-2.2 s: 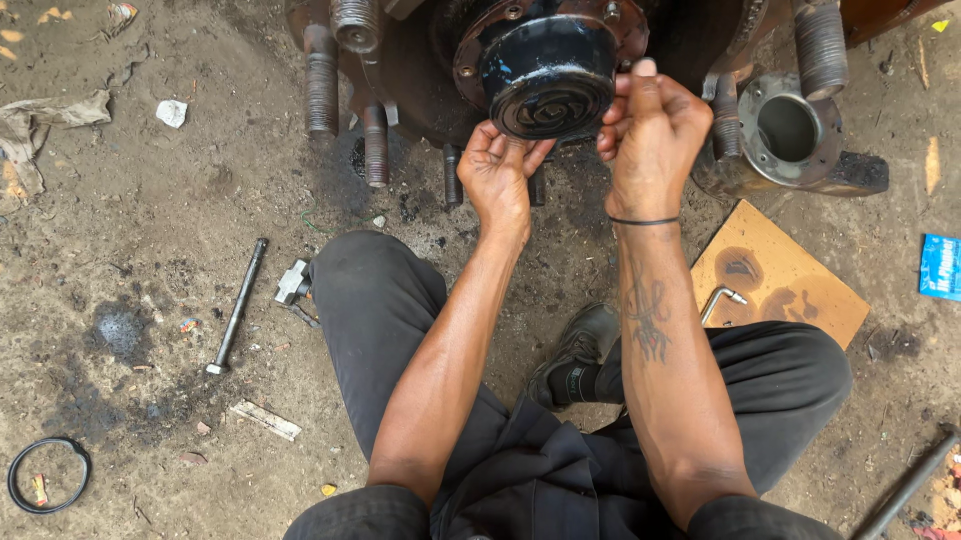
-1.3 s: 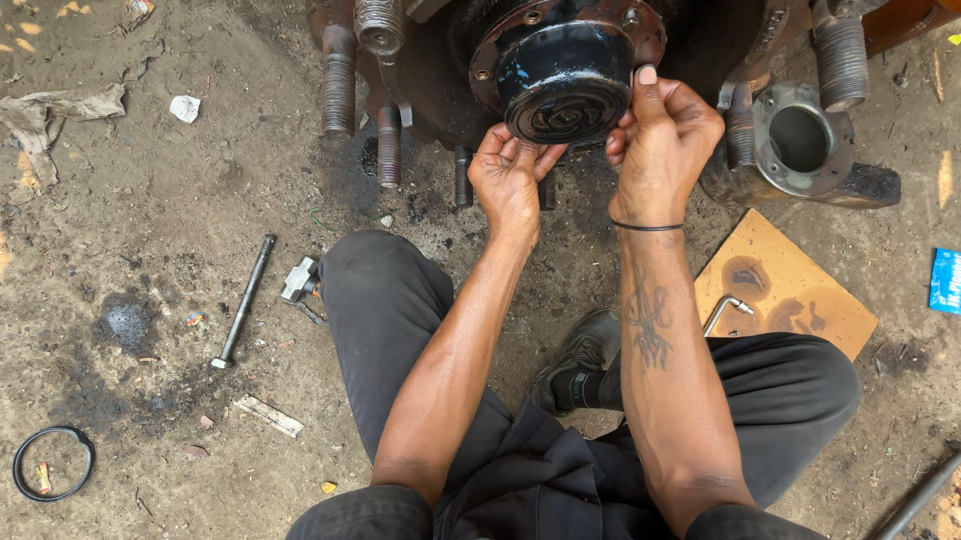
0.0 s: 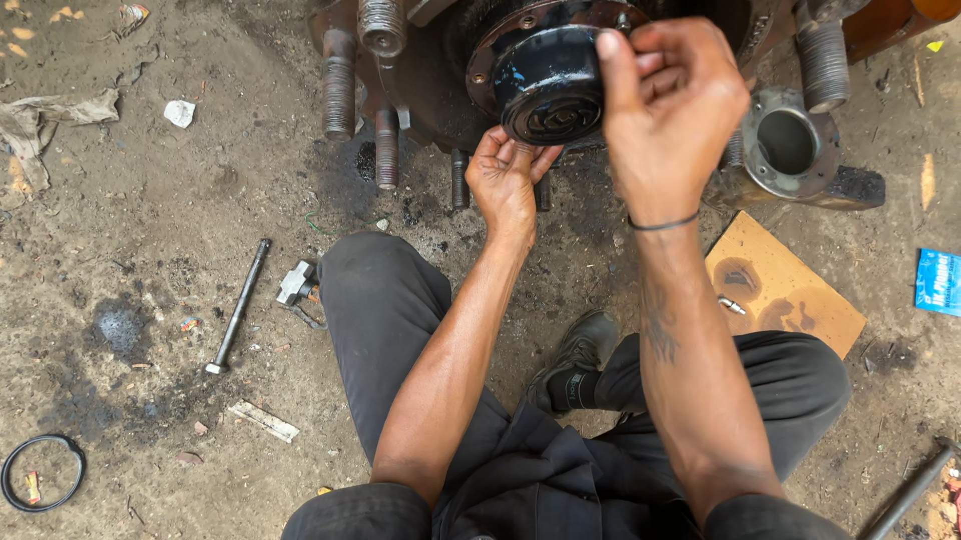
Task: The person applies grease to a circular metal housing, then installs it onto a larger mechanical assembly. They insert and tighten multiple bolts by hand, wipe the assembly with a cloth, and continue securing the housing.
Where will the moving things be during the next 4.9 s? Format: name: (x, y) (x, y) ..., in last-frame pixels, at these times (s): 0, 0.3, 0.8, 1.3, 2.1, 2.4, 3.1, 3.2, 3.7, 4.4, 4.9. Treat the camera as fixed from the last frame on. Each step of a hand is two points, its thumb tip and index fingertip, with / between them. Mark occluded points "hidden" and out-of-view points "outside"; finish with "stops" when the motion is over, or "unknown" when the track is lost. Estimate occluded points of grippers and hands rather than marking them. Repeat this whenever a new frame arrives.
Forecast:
small steel hub cap bolt: (622, 21) (639, 13) (629, 20) hidden hidden hidden hidden hidden hidden hidden (629, 34)
left hand: (529, 133)/(527, 126) (531, 132)/(531, 123) (531, 132)/(529, 122) (529, 134)/(526, 127) (497, 128)/(507, 115) (505, 126)/(508, 117) (454, 120)/(474, 120) (452, 117)/(468, 120) (484, 130)/(493, 121) (523, 142)/(520, 142) (530, 139)/(528, 136)
right hand: (624, 48)/(638, 58) (628, 15)/(636, 43) (621, 28)/(639, 32) (623, 12)/(638, 48) (551, 31)/(572, 31) (531, 55)/(560, 37) (480, 67)/(519, 71) (492, 65)/(531, 65) (570, 39)/(582, 47) (623, 34)/(635, 53) (628, 34)/(640, 48)

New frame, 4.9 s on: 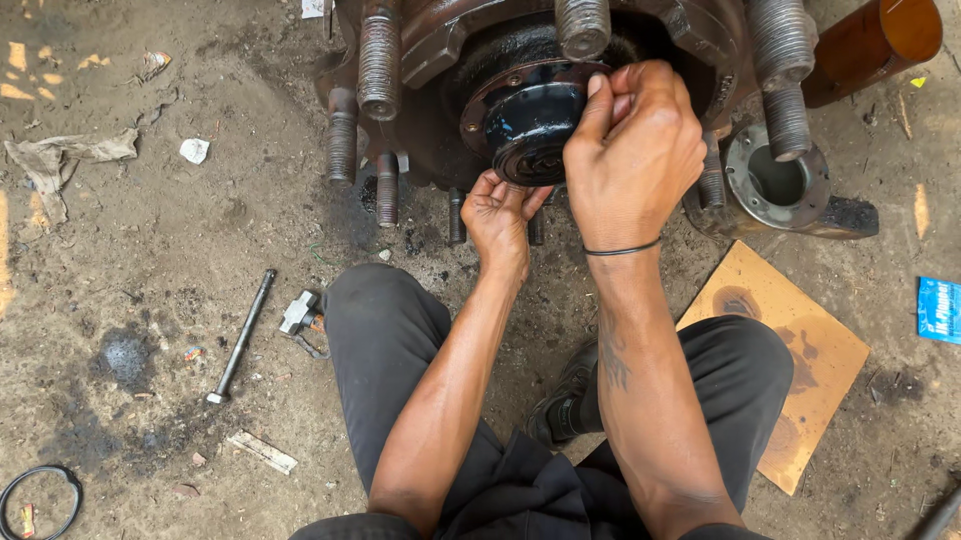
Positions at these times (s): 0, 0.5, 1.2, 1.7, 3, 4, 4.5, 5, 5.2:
right hand: (603, 77)/(615, 89) (611, 73)/(621, 91) (604, 81)/(619, 81) (610, 79)/(615, 95) (607, 219)/(616, 216) (730, 410)/(740, 407) (725, 397)/(735, 396) (722, 398)/(726, 398) (737, 386)/(744, 388)

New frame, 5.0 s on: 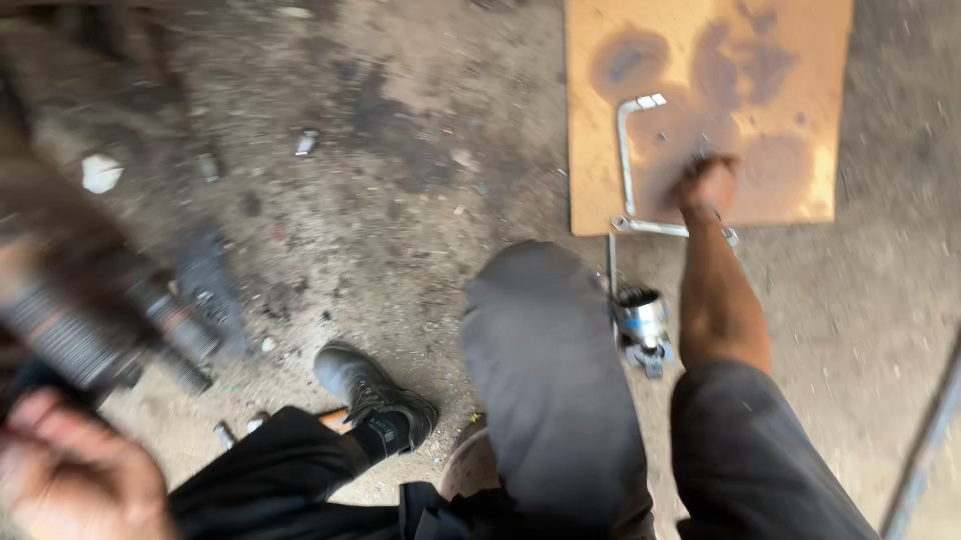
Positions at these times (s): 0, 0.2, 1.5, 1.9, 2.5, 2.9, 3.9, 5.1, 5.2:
small steel hub cap bolt: (703, 164) hidden hidden hidden hidden (48, 331) hidden (128, 299) (127, 301)
left hand: (19, 426)/(22, 409) (82, 398)/(70, 370) (2, 394)/(2, 379) (11, 392)/(4, 363) (22, 385)/(16, 364) (22, 382)/(16, 360) (52, 372)/(39, 352) (85, 325)/(76, 318) (85, 323)/(75, 314)
right hand: (694, 162)/(699, 158) (693, 147)/(702, 142) (109, 319)/(143, 327) (65, 329)/(76, 345) (55, 331)/(54, 339) (58, 315)/(52, 332) (71, 295)/(65, 321) (105, 263)/(101, 287) (103, 268)/(102, 291)

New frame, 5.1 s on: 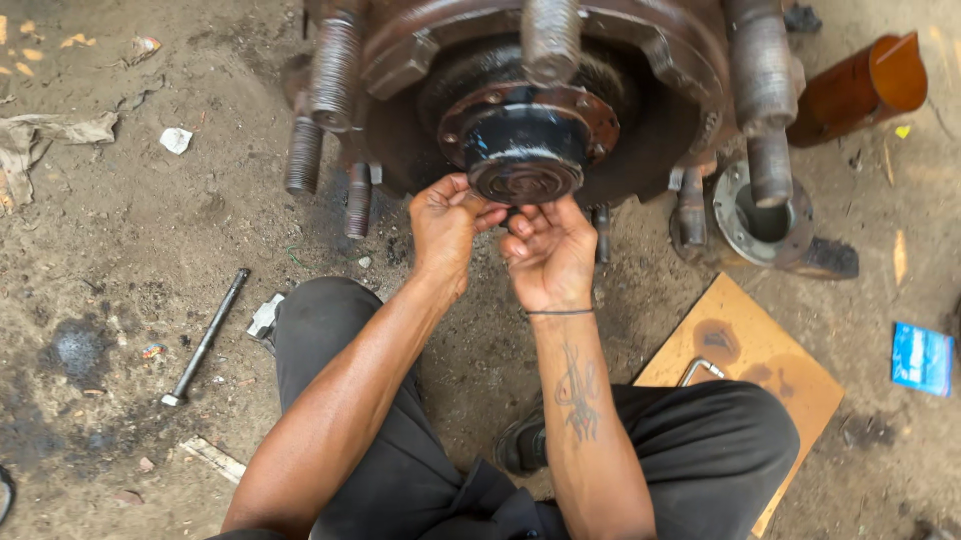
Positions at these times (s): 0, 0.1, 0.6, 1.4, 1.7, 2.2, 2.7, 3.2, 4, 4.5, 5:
small steel hub cap bolt: (538, 207) (539, 208) (552, 204) stops

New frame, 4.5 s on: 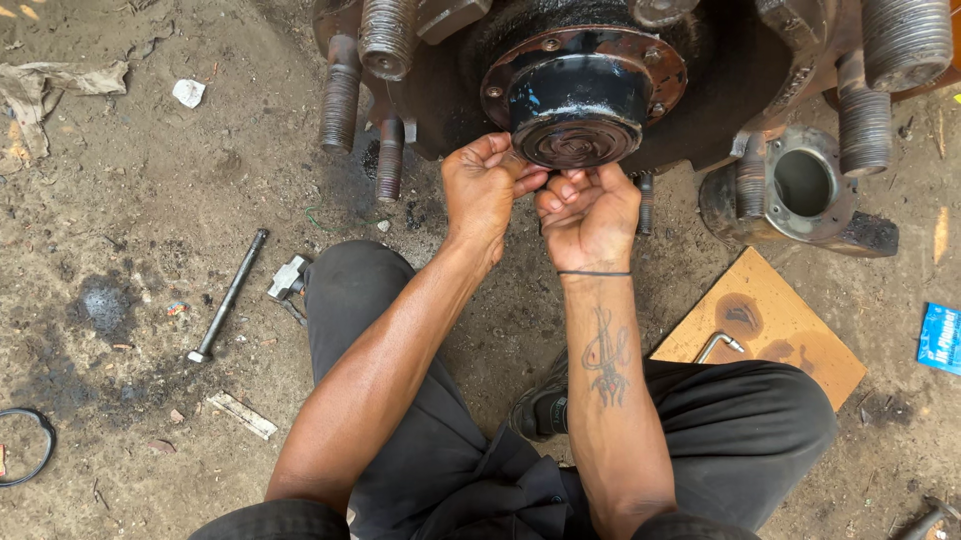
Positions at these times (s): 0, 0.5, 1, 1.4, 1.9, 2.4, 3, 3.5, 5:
small steel hub cap bolt: (589, 170) (586, 172) (588, 171) (587, 169) (650, 108) (653, 107) (655, 109) (651, 110) (640, 111)
right hand: (606, 148)/(588, 158) (597, 151)/(589, 158) (594, 153)/(593, 161) (594, 151)/(593, 158) (651, 118)/(652, 129) (659, 108)/(645, 130) (664, 111)/(642, 129) (661, 109)/(643, 127) (659, 103)/(646, 115)

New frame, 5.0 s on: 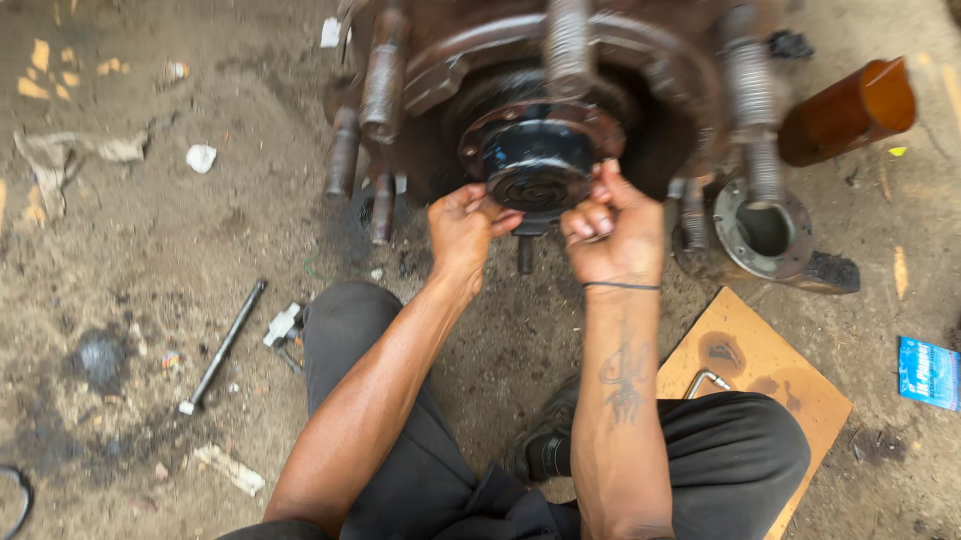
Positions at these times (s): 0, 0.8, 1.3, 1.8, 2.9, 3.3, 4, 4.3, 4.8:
dark grey cloth rag: hidden outside (624, 98) (680, 121) (620, 322) (574, 330) (590, 310) (575, 301) (571, 303)
left hand: (496, 199)/(501, 190) (474, 193)/(493, 196) (507, 246)/(517, 267) (504, 244)/(506, 254) (573, 355)/(566, 300) (582, 330)/(566, 339) (604, 359)/(582, 324) (587, 328)/(562, 301) (577, 290)/(579, 289)
right hand: (615, 160)/(605, 169) outside (688, 107)/(708, 97) (802, 131)/(780, 141) (662, 334)/(640, 314) (632, 361)/(571, 352) (599, 315)/(577, 297) (574, 308)/(575, 294) (601, 306)/(591, 300)

